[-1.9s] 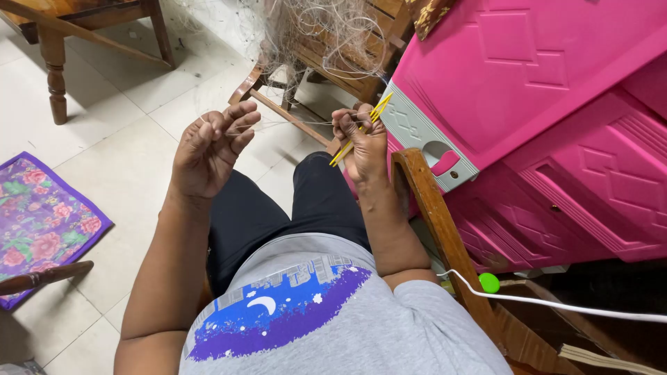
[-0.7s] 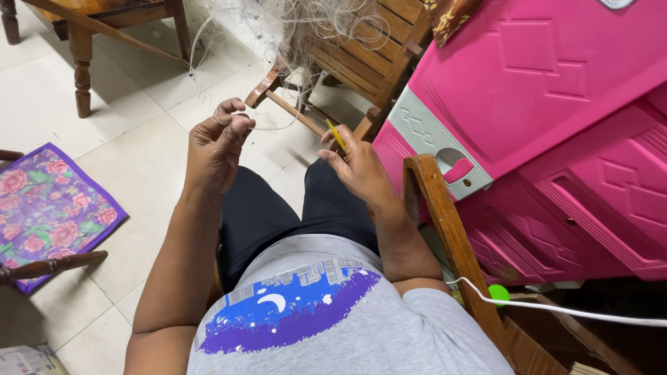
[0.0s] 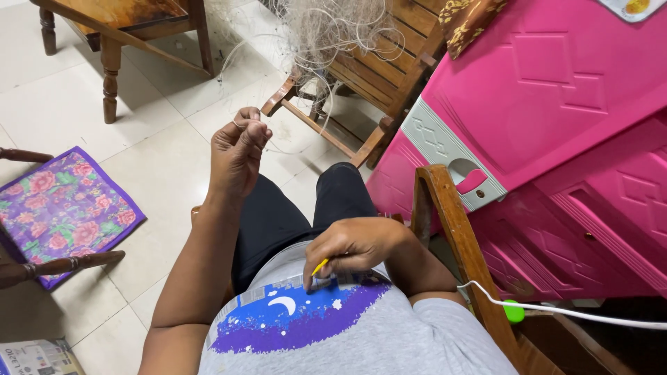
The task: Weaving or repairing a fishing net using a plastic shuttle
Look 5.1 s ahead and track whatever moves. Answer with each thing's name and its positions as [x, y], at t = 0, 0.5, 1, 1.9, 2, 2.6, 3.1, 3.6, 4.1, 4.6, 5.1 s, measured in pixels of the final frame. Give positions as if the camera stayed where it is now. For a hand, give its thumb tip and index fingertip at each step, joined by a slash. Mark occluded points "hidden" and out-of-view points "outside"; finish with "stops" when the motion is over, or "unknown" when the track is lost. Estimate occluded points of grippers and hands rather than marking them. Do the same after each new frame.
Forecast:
yellow plastic netting shuttle: [322, 266] [273, 267] [274, 249] [319, 158] [317, 156] [336, 129] [405, 124] [322, 174] [293, 117] [277, 115] [276, 112]
translucent fishing net with white cord: [333, 31] [340, 36] [341, 41] [347, 51] [348, 49] [351, 39] [336, 37] [339, 27] [340, 22] [343, 15] [347, 19]
left hand: [258, 124]/[262, 125] [276, 138]/[275, 142] [290, 138]/[275, 135] [310, 148]/[289, 153] [306, 146]/[285, 151] [270, 128]/[256, 129] [246, 122]/[237, 124] [254, 119]/[242, 122] [262, 126]/[248, 131] [265, 134]/[251, 139] [261, 136]/[246, 141]
right hand: [317, 279]/[301, 286] [271, 274]/[250, 273] [273, 254]/[255, 248] [317, 145]/[316, 128] [316, 140]/[307, 131] [350, 110]/[345, 109] [433, 122]/[425, 118] [329, 161]/[322, 159] [295, 125]/[285, 109] [279, 119]/[275, 107] [278, 116]/[277, 105]

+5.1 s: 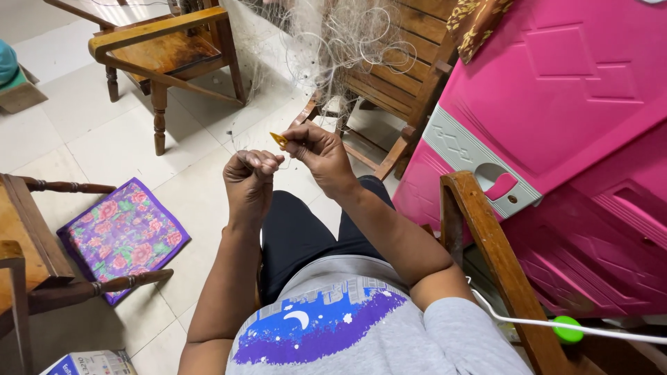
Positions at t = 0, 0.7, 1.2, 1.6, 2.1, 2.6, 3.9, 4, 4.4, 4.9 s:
yellow plastic netting shuttle: [282, 141] [304, 133] [318, 134] [299, 139] [294, 145] [391, 184] [325, 192] [334, 170] [306, 169] [295, 174]
translucent fishing net with white cord: [344, 47] [343, 51] [347, 52] [350, 49] [348, 48] [343, 57] [343, 62] [342, 61] [341, 61] [344, 54]
left hand: [272, 163]/[259, 168] [279, 161]/[265, 167] [293, 159]/[281, 162] [292, 161]/[279, 164] [301, 168]/[290, 170] [288, 165]/[273, 171] [299, 171]/[285, 172] [298, 168]/[284, 170] [293, 170]/[279, 170] [305, 173]/[293, 168]
right hand: [284, 144]/[283, 134] [305, 140]/[299, 133] [323, 136]/[306, 126] [303, 145]/[297, 132] [294, 149]/[294, 129] [398, 186]/[401, 175] [312, 196]/[301, 179] [330, 176]/[312, 161] [308, 171]/[305, 159] [298, 174]/[297, 160]

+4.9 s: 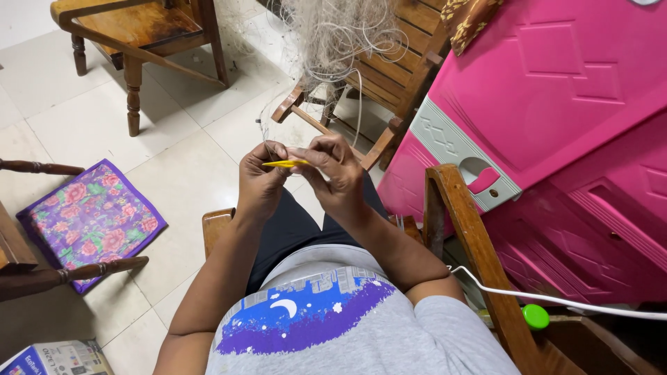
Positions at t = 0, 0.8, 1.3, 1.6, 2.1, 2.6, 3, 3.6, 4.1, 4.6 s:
yellow plastic netting shuttle: [290, 164] [314, 204] [342, 182] [351, 175] [356, 180] [364, 170] [353, 179] [338, 186] [324, 188] [330, 130]
translucent fishing net with white cord: [342, 40] [339, 49] [330, 59] [332, 55] [334, 56] [334, 56] [333, 54] [333, 50] [332, 55] [328, 51]
left hand: [297, 162]/[284, 157] [282, 162]/[266, 164] [285, 166]/[272, 169] [287, 166]/[275, 169] [278, 163]/[264, 167] [276, 163]/[259, 169] [261, 159]/[242, 163] [268, 161]/[245, 166] [273, 150]/[269, 149] [255, 143]/[254, 148]
right hand: [293, 163]/[293, 148] [289, 213]/[273, 208] [303, 174]/[298, 173] [310, 167]/[309, 164] [315, 170]/[313, 172] [322, 158]/[322, 158] [316, 169]/[315, 168] [309, 174]/[309, 176] [312, 185]/[294, 142] [301, 136]/[290, 147]

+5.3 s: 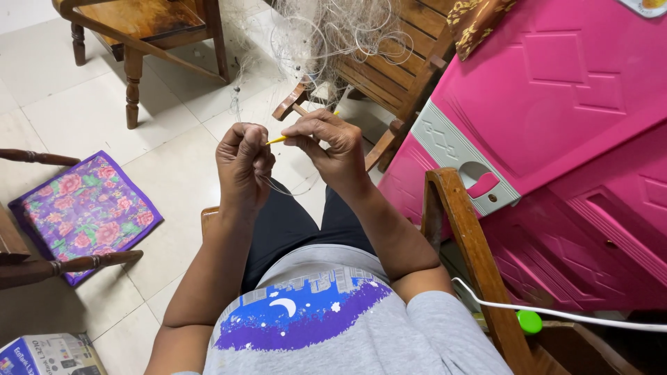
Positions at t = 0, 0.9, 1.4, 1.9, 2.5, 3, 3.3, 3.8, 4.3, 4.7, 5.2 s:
yellow plastic netting shuttle: [295, 134] [331, 151] [322, 172] [304, 148] [289, 155] [338, 180] [400, 167] [328, 181] [339, 151] [352, 156] [355, 152]
translucent fishing net with white cord: [336, 42] [335, 40] [340, 39] [339, 33] [342, 39] [344, 38] [339, 39] [341, 34] [352, 48] [356, 44] [358, 50]
left hand: [255, 129]/[257, 136] [258, 130]/[256, 130] [266, 136]/[264, 129] [270, 147]/[265, 143] [277, 151]/[280, 147] [281, 152]/[277, 139] [280, 150]/[277, 140] [276, 137]/[287, 136] [305, 132]/[318, 128] [291, 100]/[316, 107] [293, 123]/[296, 123]
right hand: [280, 134]/[280, 131] [330, 158]/[327, 149] [300, 170]/[294, 166] [304, 157]/[298, 133] [289, 154]/[292, 145] [349, 208]/[353, 204] [420, 178]/[433, 167] [310, 175]/[314, 177] [322, 131]/[319, 129] [344, 132]/[343, 134] [353, 123]/[353, 121]

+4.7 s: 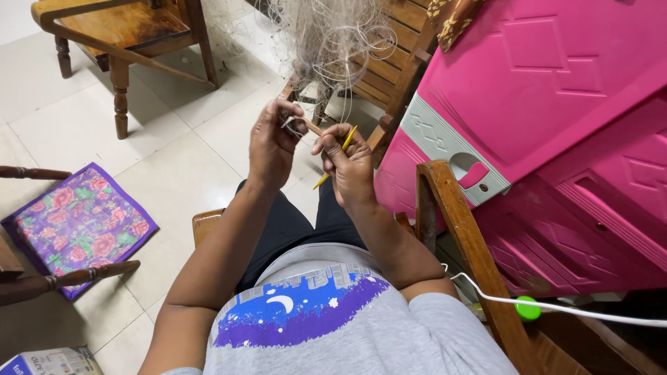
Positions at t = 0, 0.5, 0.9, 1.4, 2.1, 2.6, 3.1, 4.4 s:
translucent fishing net with white cord: [331, 44] [334, 50] [334, 55] [337, 55] [336, 54] [336, 58] [327, 59] [328, 60]
left hand: [271, 103]/[296, 109] [275, 127]/[278, 127] [275, 130]/[278, 131] [268, 127]/[271, 130] [279, 134]/[266, 125] [282, 133]/[270, 132] [288, 133]/[274, 138] [292, 143]/[280, 143]
right hand: [325, 133]/[325, 135] [333, 123]/[334, 122] [317, 132]/[344, 125] [325, 132]/[351, 125] [324, 133]/[346, 126] [322, 135]/[344, 127] [305, 145]/[330, 132] [331, 130]/[343, 126]

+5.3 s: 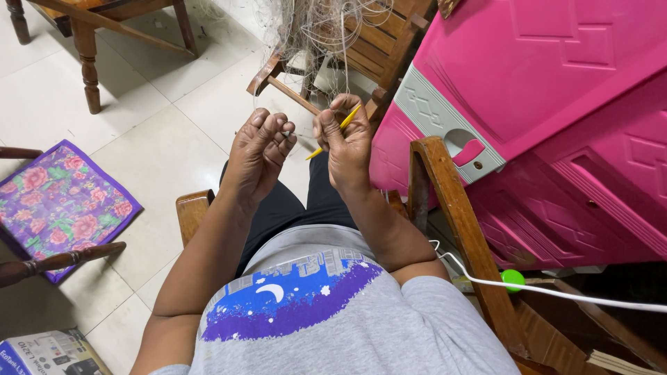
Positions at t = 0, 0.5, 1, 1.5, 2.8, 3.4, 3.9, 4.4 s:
yellow plastic netting shuttle: [335, 131] [336, 132] [331, 130] [333, 130] [309, 150] [309, 150] [294, 150] [297, 163]
translucent fishing net with white cord: [323, 29] [328, 31] [326, 34] [331, 35] [330, 29] [308, 41] [299, 16] [304, 3]
left hand: [273, 118]/[261, 124] [288, 133]/[261, 123] [284, 124]/[255, 124] [284, 126]/[254, 125] [268, 137]/[269, 136] [250, 129]/[253, 129] [214, 116]/[231, 114] [197, 112]/[220, 112]
right hand: [325, 109]/[333, 106] [323, 108]/[332, 104] [324, 106]/[333, 104] [332, 106]/[340, 104] [323, 127]/[321, 125] [348, 118]/[342, 116] [300, 168]/[297, 169] [299, 166]/[301, 163]

